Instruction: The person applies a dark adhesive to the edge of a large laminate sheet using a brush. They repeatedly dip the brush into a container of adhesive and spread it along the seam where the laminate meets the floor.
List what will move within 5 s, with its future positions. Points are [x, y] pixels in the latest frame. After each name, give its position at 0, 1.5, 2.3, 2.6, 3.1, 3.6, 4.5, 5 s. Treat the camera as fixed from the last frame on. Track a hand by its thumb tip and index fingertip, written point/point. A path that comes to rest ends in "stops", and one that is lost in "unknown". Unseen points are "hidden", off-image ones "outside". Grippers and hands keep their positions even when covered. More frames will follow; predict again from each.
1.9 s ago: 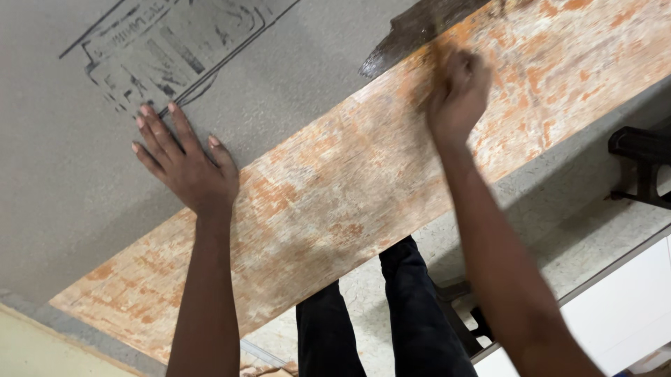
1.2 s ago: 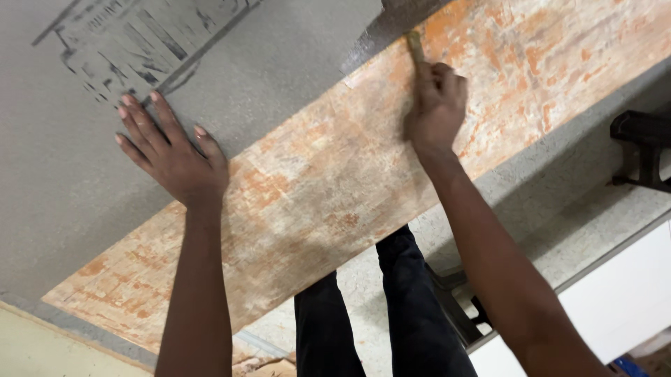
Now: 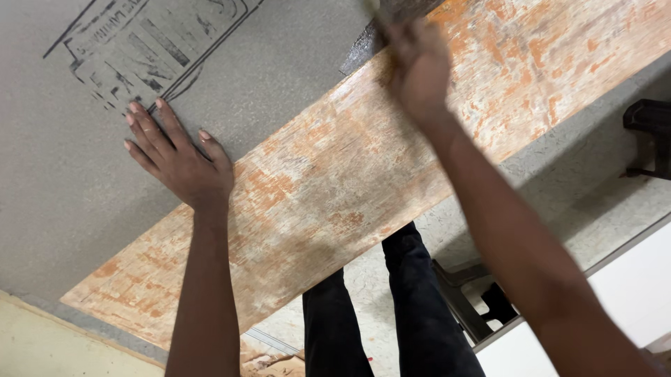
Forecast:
flat white adhesive spreader stick: [392, 38] [606, 27] outside outside outside outside outside outside
left hand: [198, 133]/[159, 103] [223, 72]/[182, 25] outside outside outside outside outside outside
right hand: [408, 48]/[392, 31] [630, 19]/[621, 4] outside outside outside outside outside outside

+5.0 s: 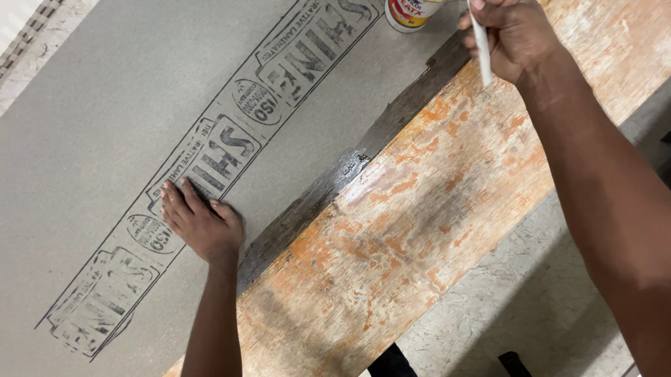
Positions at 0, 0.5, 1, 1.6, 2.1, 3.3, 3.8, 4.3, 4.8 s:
flat white adhesive spreader stick: [479, 29] [431, 147] [316, 297] [299, 305] [289, 298] [308, 250] [244, 343] [321, 253] [261, 314]
left hand: [214, 203]/[180, 181] [215, 208]/[184, 187] [119, 369]/[91, 356] outside outside outside outside outside outside
right hand: [477, 2]/[470, 7] [429, 160]/[419, 124] [318, 309]/[313, 287] [290, 308]/[283, 293] [285, 297]/[288, 296] [308, 256]/[303, 244] [237, 343]/[230, 329] [325, 243]/[307, 236] [257, 323]/[253, 315]

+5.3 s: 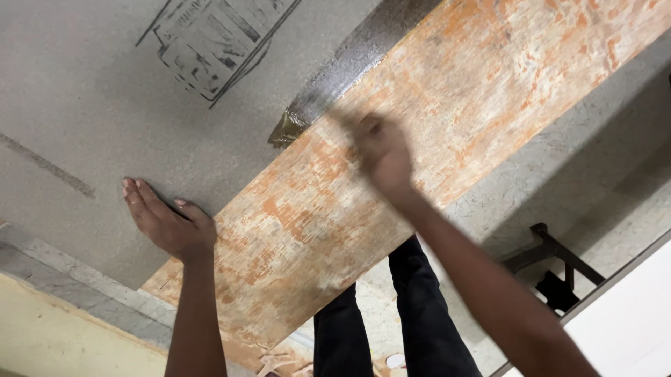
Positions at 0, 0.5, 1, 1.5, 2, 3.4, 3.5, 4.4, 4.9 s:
flat white adhesive spreader stick: [359, 130] [423, 81] [437, 82] [496, 57] [414, 123] [402, 128] [425, 97] [395, 119] [421, 99]
left hand: [174, 199]/[135, 181] [177, 190]/[140, 171] [177, 187]/[141, 167] [174, 185]/[139, 164] [176, 184]/[138, 164] [187, 187]/[150, 167] stops
right hand: [359, 126]/[355, 138] [423, 81]/[419, 68] [452, 87]/[438, 63] [478, 51]/[476, 34] [411, 116]/[403, 104] [401, 125]/[395, 110] [426, 101]/[421, 83] [415, 132]/[394, 109] [430, 109]/[425, 90]

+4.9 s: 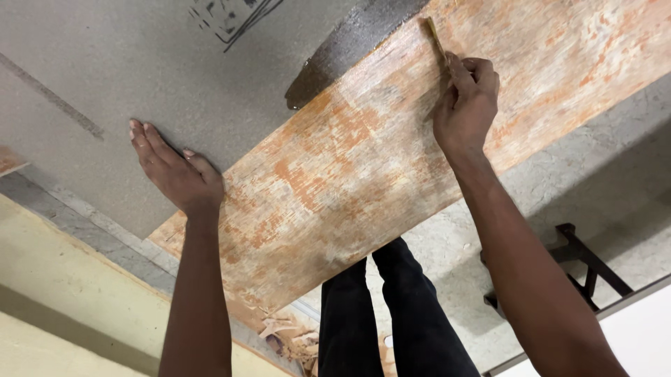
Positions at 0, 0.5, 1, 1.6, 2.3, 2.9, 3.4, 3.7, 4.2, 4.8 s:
flat white adhesive spreader stick: [446, 63] [444, 54] [462, 41] [518, 4] [454, 31] [425, 62] [406, 83] [379, 98] [464, 35] [385, 100]
left hand: [183, 149]/[144, 122] [182, 127]/[144, 103] [190, 130]/[149, 100] [192, 127]/[152, 97] [195, 119]/[156, 89] [195, 126]/[154, 97] [199, 126]/[161, 99] [199, 124]/[158, 97] [204, 115]/[167, 84] [197, 115]/[155, 84]
right hand: [454, 75]/[452, 52] [449, 63]/[448, 48] [481, 44]/[471, 12] [519, 2]/outside [457, 35]/[453, 14] [435, 67]/[429, 62] [415, 84]/[400, 67] [396, 109]/[385, 87] [470, 40]/[463, 18] [382, 102]/[368, 78]

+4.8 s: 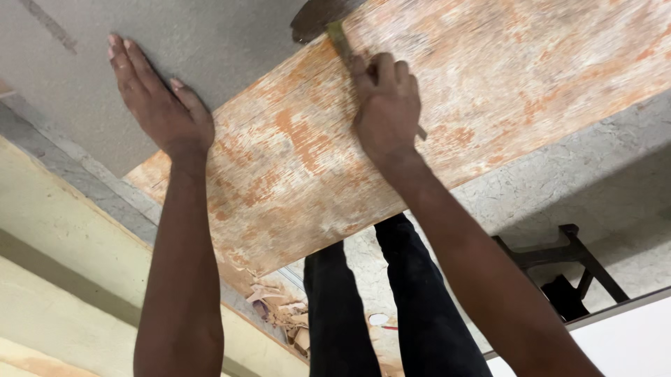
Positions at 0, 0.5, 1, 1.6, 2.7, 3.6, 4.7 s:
flat white adhesive spreader stick: [372, 82] [393, 56] [423, 25] [319, 92] [333, 102] [369, 113] [365, 92]
left hand: [169, 79]/[124, 40] [182, 86]/[135, 53] [181, 91]/[132, 53] [180, 91]/[131, 52] [191, 77]/[143, 38] [192, 73]/[147, 34] [193, 72]/[144, 28]
right hand: [369, 83]/[356, 56] [397, 65]/[385, 36] [425, 18]/[410, 20] [319, 99]/[313, 80] [326, 103]/[318, 80] [361, 103]/[356, 84] [349, 87]/[343, 75]

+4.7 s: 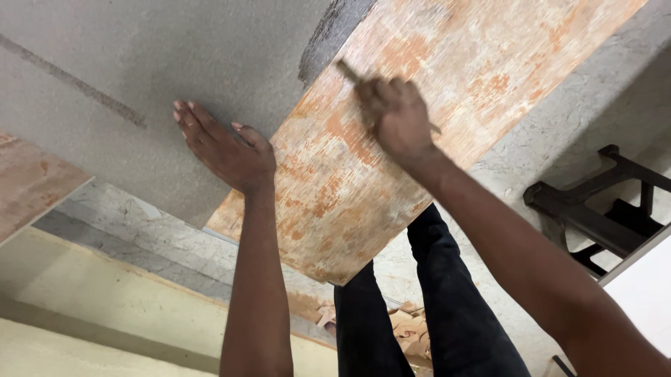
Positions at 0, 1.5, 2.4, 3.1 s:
flat white adhesive spreader stick: [386, 96] [365, 82] [323, 153] [372, 40]
left hand: [231, 125]/[186, 101] [231, 130]/[193, 103] [220, 127]/[185, 99] [203, 159]/[176, 131]
right hand: [370, 97]/[362, 88] [380, 96]/[364, 68] [326, 147]/[314, 142] [377, 60]/[364, 31]

